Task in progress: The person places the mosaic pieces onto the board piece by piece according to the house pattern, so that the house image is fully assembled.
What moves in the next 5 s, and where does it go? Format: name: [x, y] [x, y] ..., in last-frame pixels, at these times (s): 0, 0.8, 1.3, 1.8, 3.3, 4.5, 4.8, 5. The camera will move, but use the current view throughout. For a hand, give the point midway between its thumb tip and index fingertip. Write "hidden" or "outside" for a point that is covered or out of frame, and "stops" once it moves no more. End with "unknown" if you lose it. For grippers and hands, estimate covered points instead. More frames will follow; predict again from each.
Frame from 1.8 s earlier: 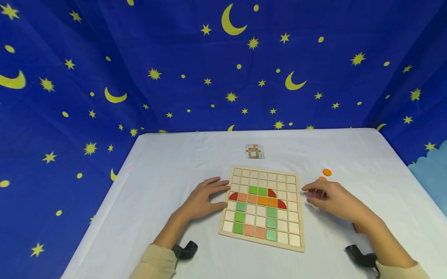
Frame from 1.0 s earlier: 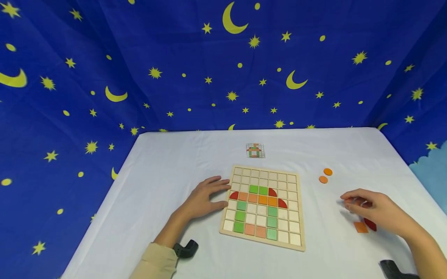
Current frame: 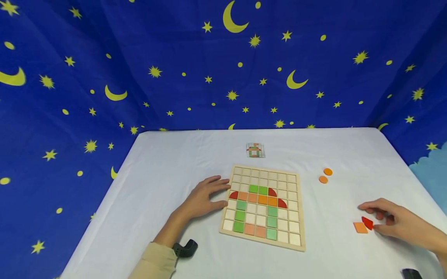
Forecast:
red quarter-circle tile: [367, 223] [362, 218] [360, 216] [361, 217] [312, 192] [283, 187] [276, 185] [272, 184]
right hand: [365, 220] [359, 217] [353, 216] [356, 216] [310, 194] [281, 189] [274, 187] [270, 185]

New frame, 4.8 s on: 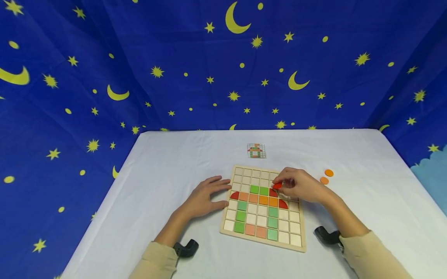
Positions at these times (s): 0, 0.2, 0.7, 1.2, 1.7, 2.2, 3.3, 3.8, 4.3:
red quarter-circle tile: [277, 186] [273, 185] [262, 184] [250, 185] [246, 188] stops
right hand: [275, 187] [271, 186] [259, 186] [247, 187] [241, 190] [241, 190] [272, 183] [294, 191] [316, 201]

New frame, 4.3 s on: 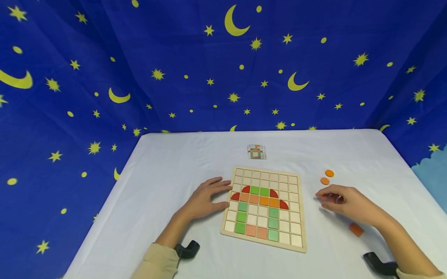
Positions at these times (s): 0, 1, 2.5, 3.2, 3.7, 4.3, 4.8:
orange square tile: [357, 229] [356, 229] [337, 207] [317, 195] [303, 187] [288, 182] [278, 181]
right hand: [317, 201] [350, 224] [333, 208] [316, 196] [302, 188] [285, 183] [276, 181]

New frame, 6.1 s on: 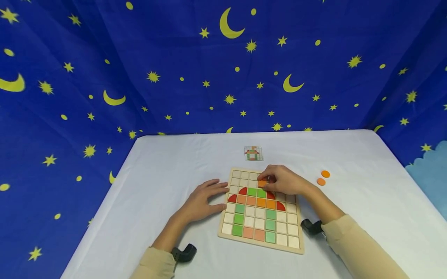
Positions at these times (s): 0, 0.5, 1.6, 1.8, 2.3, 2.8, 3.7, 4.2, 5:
light orange round tile: [321, 182] [321, 182] [321, 182] [321, 182] [321, 182] [322, 183] [310, 180] [298, 177] [283, 176]
right hand: [258, 184] [259, 184] [290, 186] [296, 184] [312, 180] [319, 183] [307, 181] [296, 178] [279, 178]

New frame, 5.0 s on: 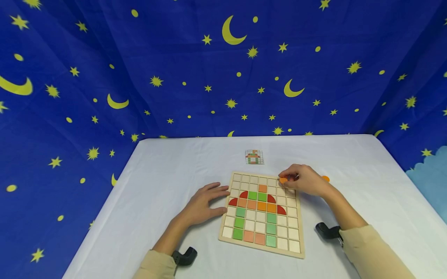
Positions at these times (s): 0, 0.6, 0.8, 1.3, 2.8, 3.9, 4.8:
light orange round tile: [284, 180] [274, 178] [270, 178] [264, 179] stops
bright orange round tile: [325, 179] [325, 179] [325, 179] [325, 179] hidden [325, 179] [314, 179]
right hand: [280, 181] [270, 179] [267, 179] [260, 180] [288, 176] [324, 178] [311, 178]

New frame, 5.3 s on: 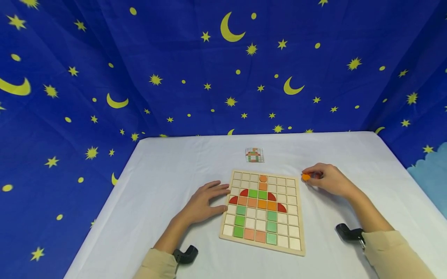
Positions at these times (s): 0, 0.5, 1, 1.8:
bright orange round tile: [306, 177] [296, 179] [286, 178] [273, 179]
right hand: [304, 177] [294, 178] [284, 179] [271, 180]

